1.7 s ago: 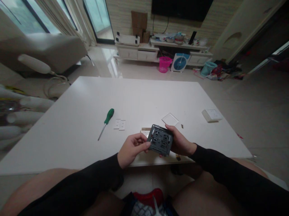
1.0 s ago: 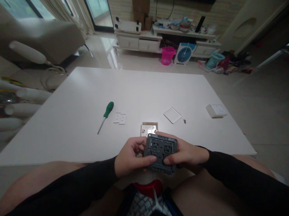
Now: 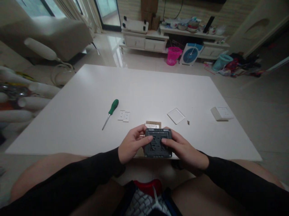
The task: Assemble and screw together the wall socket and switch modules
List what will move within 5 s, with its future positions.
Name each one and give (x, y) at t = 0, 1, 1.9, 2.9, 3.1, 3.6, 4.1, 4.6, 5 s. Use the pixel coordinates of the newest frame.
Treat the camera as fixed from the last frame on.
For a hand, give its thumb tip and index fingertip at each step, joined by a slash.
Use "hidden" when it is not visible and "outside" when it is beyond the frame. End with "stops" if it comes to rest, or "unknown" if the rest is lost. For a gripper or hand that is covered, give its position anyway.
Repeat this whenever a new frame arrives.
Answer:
dark gray socket module: (158, 143) (159, 168) (168, 176) (178, 128) (195, 110) (194, 111) (181, 118) (166, 132) (160, 136)
beige socket mounting box: (153, 126) (153, 126) (153, 130) (149, 130) (150, 128) (149, 129) (147, 128) (148, 130) (149, 124)
left hand: (156, 139)/(148, 137) (161, 183)/(144, 164) (141, 131)/(149, 131) (138, 129)/(139, 132) (141, 132)/(140, 134) (138, 130)/(142, 129) (146, 137)/(139, 139) (145, 142)/(145, 138) (159, 140)/(157, 131)
right hand: (160, 139)/(155, 134) (162, 180)/(154, 163) (166, 187)/(157, 174) (181, 131)/(183, 120) (198, 114)/(201, 108) (198, 114)/(199, 107) (182, 123)/(184, 115) (167, 137)/(169, 126) (161, 144)/(163, 128)

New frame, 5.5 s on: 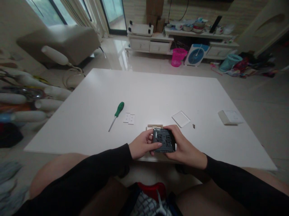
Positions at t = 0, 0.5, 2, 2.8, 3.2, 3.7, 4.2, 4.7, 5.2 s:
dark gray socket module: (163, 140) (167, 130) (157, 134) (157, 134) (158, 134) (157, 134) (156, 135) stops
left hand: (165, 145)/(163, 135) (148, 144)/(150, 123) (152, 144)/(155, 126) (151, 145)/(155, 128) (152, 144)/(156, 127) (152, 145)/(156, 128) (150, 145)/(155, 128) (150, 147)/(153, 129) (133, 115)/(129, 107)
right hand: (167, 152)/(162, 130) (166, 139)/(165, 122) (160, 142)/(158, 128) (162, 144)/(162, 129) (162, 144)/(161, 128) (161, 145)/(159, 129) (194, 121)/(195, 122) (193, 125)/(193, 127) (192, 122)/(193, 124)

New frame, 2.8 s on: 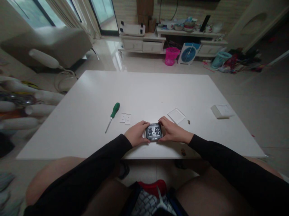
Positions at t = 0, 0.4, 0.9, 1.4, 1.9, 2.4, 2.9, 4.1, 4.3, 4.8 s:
green-handled screwdriver: (113, 115) (113, 115) (113, 115) (113, 115) (113, 115) (115, 111) (118, 106) (136, 117) stops
small metal screw: (189, 122) (189, 122) (189, 122) (189, 122) hidden hidden hidden (169, 129) stops
left hand: (149, 143)/(152, 126) (149, 142)/(152, 125) (150, 142)/(153, 126) (148, 143)/(152, 127) (148, 145)/(150, 127) (129, 114)/(125, 107) (123, 108)/(119, 108) (139, 117)/(132, 114) (139, 117)/(132, 114) (141, 119)/(133, 114)
right hand: (159, 141)/(158, 127) (159, 141)/(157, 126) (158, 142)/(156, 127) (189, 117)/(190, 117) (188, 121)/(188, 123) (187, 117)/(188, 119) (185, 119)/(184, 119) (168, 132)/(173, 130) (167, 133)/(172, 131) (166, 132)/(170, 132)

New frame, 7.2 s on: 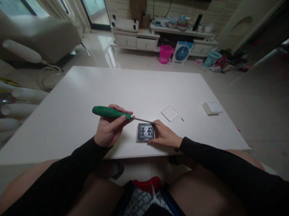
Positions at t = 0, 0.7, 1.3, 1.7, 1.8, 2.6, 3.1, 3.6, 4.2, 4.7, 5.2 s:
green-handled screwdriver: (123, 116) (122, 115) (123, 120) (129, 125) (129, 125) (131, 126) (131, 126) (131, 129) (133, 133) (134, 135) (137, 135)
small metal screw: (158, 124) (158, 123) (151, 128) (149, 132) (149, 132) (150, 131) (150, 131) (149, 132) (150, 133) (150, 132) hidden
left hand: (129, 117)/(120, 111) (128, 116)/(119, 111) (133, 123)/(126, 117) (140, 129)/(134, 124) (140, 129)/(135, 124) (141, 130)/(137, 125) (141, 131)/(137, 126) (141, 135)/(139, 128) (142, 138)/(142, 131) (142, 139)/(142, 132) (143, 140)/(144, 132)

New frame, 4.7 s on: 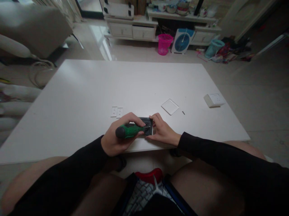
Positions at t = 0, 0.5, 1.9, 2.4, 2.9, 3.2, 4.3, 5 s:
green-handled screwdriver: (133, 130) (136, 129) (143, 112) (143, 112) (144, 112) (149, 110) stops
left hand: (142, 134)/(142, 127) (143, 135)/(143, 126) (146, 120)/(148, 107) (146, 121)/(147, 109) (150, 120)/(154, 115) (155, 119)/(155, 111) (155, 121)/(150, 116) (155, 122)/(150, 114)

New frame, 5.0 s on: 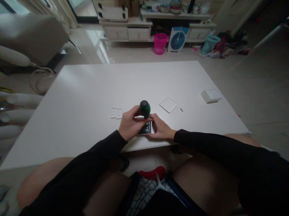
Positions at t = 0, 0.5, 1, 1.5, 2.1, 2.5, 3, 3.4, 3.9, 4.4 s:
green-handled screwdriver: (145, 110) (145, 111) (145, 113) (142, 114) (142, 114) (141, 114) (139, 114) (144, 114) stops
left hand: (153, 120)/(148, 112) (153, 121)/(146, 115) (152, 122)/(146, 115) (152, 121)/(144, 115) (152, 121)/(145, 116) (152, 121)/(144, 117) (152, 121)/(146, 111) (150, 123)/(150, 114) (151, 123)/(147, 114) (152, 124)/(148, 117)

